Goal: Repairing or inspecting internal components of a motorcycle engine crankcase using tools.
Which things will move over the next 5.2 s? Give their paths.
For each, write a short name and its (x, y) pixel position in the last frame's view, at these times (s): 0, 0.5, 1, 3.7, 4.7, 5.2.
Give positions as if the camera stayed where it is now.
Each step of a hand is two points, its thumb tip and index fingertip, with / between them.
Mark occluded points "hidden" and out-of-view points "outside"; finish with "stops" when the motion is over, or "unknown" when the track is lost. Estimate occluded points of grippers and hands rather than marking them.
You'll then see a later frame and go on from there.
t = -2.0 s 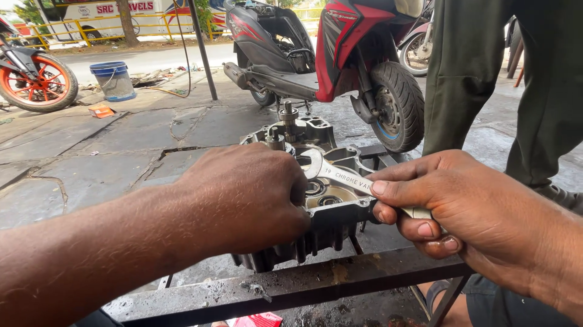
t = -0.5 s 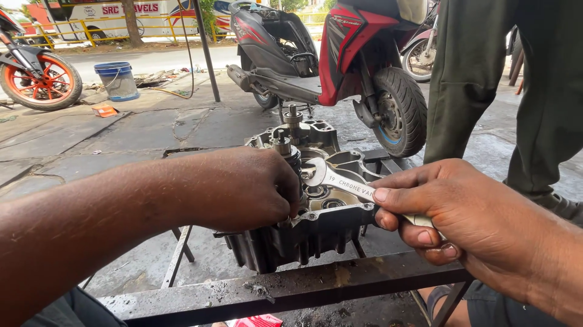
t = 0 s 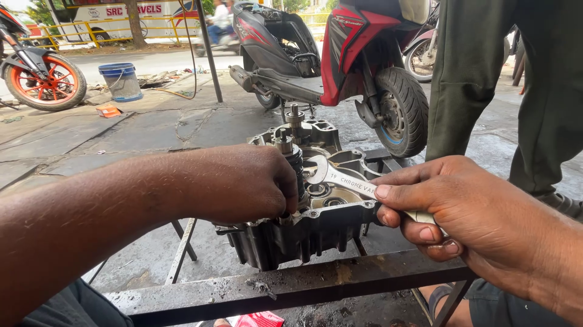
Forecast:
silver open-ended wrench: (366, 189) (365, 192) (366, 194) (279, 153) (322, 208) (321, 218)
left hand: (272, 206)/(290, 217) (279, 205)/(291, 216) (257, 216)/(290, 215) (218, 179)/(222, 187) (223, 187)/(231, 186) (222, 206)/(233, 194)
right hand: (382, 184)/(383, 210) (379, 187)/(386, 209) (380, 187)/(386, 216) (340, 245)/(319, 187) (364, 284)/(333, 244) (377, 285)/(361, 249)

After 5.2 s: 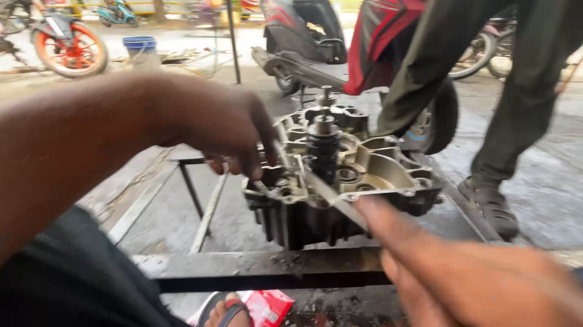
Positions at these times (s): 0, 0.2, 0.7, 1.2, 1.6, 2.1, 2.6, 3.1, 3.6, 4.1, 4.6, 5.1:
silver open-ended wrench: (344, 207) (330, 236) (450, 203) (422, 227) (424, 232) (423, 229) (432, 223) (431, 226) (428, 234) (427, 234) (427, 236) (418, 235)
left hand: (251, 184)/(260, 174) (257, 179)/(271, 174) (309, 225)/(307, 204) (305, 199)/(305, 206) (307, 216)/(309, 203) (304, 213)/(310, 202) (312, 210)/(309, 202) (328, 197)/(328, 198) (301, 215)/(309, 202) (314, 209)/(294, 203) (314, 203)/(304, 193) (331, 200)/(297, 206)
right hand: (399, 279)/(384, 242) (389, 293)/(361, 250) (470, 240)/(471, 200) (438, 259)/(423, 236) (438, 257)/(424, 244) (444, 260)/(429, 247) (451, 252)/(439, 237) (449, 251)/(438, 236) (451, 258)/(433, 243) (452, 261)/(437, 247) (450, 262)/(436, 246) (437, 261)/(425, 247)

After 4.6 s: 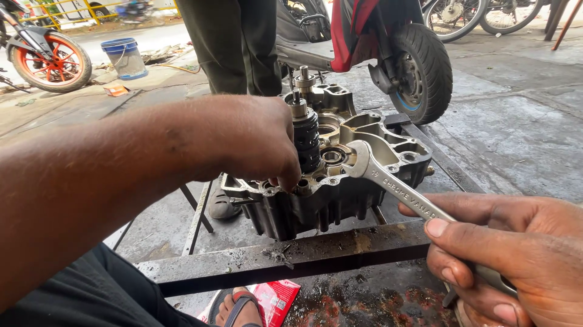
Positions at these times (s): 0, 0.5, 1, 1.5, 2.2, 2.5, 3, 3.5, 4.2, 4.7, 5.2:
silver open-ended wrench: (419, 204) (410, 204) (410, 206) (410, 208) (407, 206) (411, 200) (413, 204) (414, 204) (406, 208) stops
left hand: (292, 184)/(283, 175) (310, 178)/(277, 189) (280, 167)/(279, 168) (304, 180)/(274, 196) (309, 164)/(275, 192) (307, 171)/(288, 182) (304, 180)/(294, 156) (314, 187)/(299, 148) (293, 174)/(307, 154) (286, 161)/(307, 154) (290, 173)/(292, 172)
right hand: (444, 229)/(429, 214) (431, 229)/(419, 216) (439, 232)/(424, 224) (433, 233)/(418, 225) (428, 226)/(418, 219) (434, 222)/(422, 218) (437, 223)/(426, 218) (436, 221)/(427, 219) (433, 230)/(421, 225) (430, 231)/(419, 225) (424, 229)/(418, 225)

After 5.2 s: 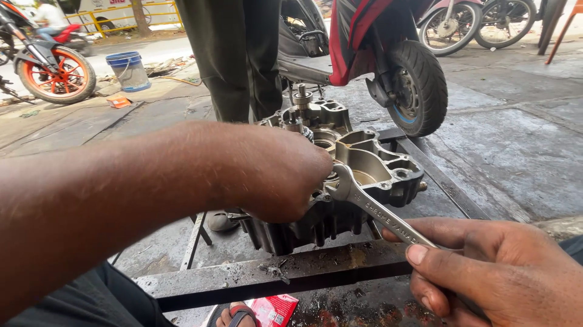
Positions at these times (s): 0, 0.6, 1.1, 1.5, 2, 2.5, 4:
silver open-ended wrench: (399, 226) (401, 227) (399, 231) (395, 231) (392, 232) (397, 212) (415, 215)
left hand: (285, 192)/(289, 189) (285, 208)/(286, 192) (293, 201)/(291, 192) (287, 201)/(292, 189) (291, 202)/(303, 178) (295, 207)/(314, 175) (292, 202)/(287, 203)
right hand: (419, 248)/(414, 243) (420, 246)/(410, 243) (418, 252)/(411, 245) (415, 255)/(410, 249) (414, 256)/(407, 249) (421, 229)/(410, 230) (442, 234)/(426, 230)

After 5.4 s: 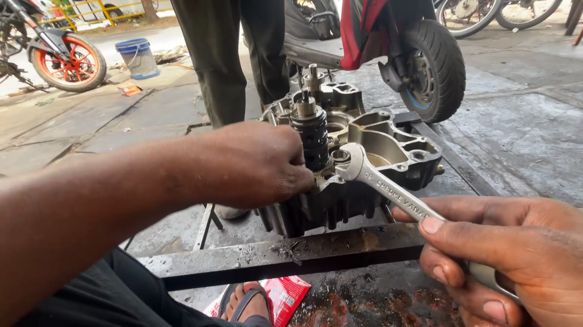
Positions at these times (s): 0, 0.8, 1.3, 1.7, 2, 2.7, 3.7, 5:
silver open-ended wrench: (410, 204) (424, 204) (420, 205) (417, 205) (429, 198) (353, 200) (337, 188) (369, 187)
left hand: (314, 178)/(283, 191) (317, 176)/(313, 180) (314, 183)/(310, 183) (322, 180)/(296, 195) (319, 180)/(296, 187) (220, 147)/(217, 150) (213, 124)/(217, 128) (233, 190)/(254, 177)
right hand: (437, 227)/(423, 216) (448, 223)/(432, 216) (445, 223)/(429, 220) (443, 222)/(427, 223) (453, 215)/(434, 214) (409, 237)/(386, 209) (396, 213)/(363, 187) (416, 211)/(380, 181)

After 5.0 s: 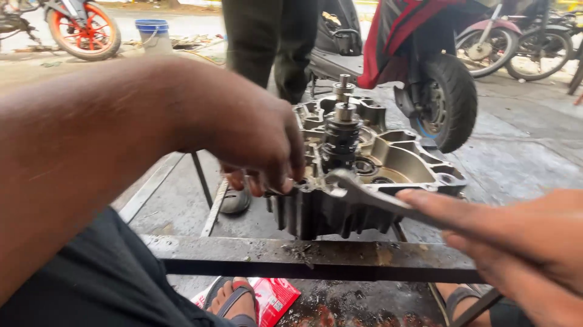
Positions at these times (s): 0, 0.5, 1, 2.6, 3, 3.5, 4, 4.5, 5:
silver open-ended wrench: (410, 211) (398, 214) (399, 214) (422, 218) (455, 174) (396, 128) (387, 132) (378, 141) (425, 45)
left hand: (284, 189)/(298, 180) (295, 185)/(295, 181) (296, 186)/(299, 179) (312, 179)/(319, 174) (327, 190)/(332, 188) (287, 137)/(289, 140) (277, 123)/(267, 130) (296, 139)/(271, 134) (357, 209)/(321, 200)
right hand: (457, 243)/(423, 207) (438, 252)/(396, 204) (426, 260)/(395, 214) (474, 198)/(465, 199) (487, 187)/(479, 202) (438, 133)/(416, 140) (430, 112)/(414, 118) (409, 145)/(388, 140) (449, 57)/(435, 71)

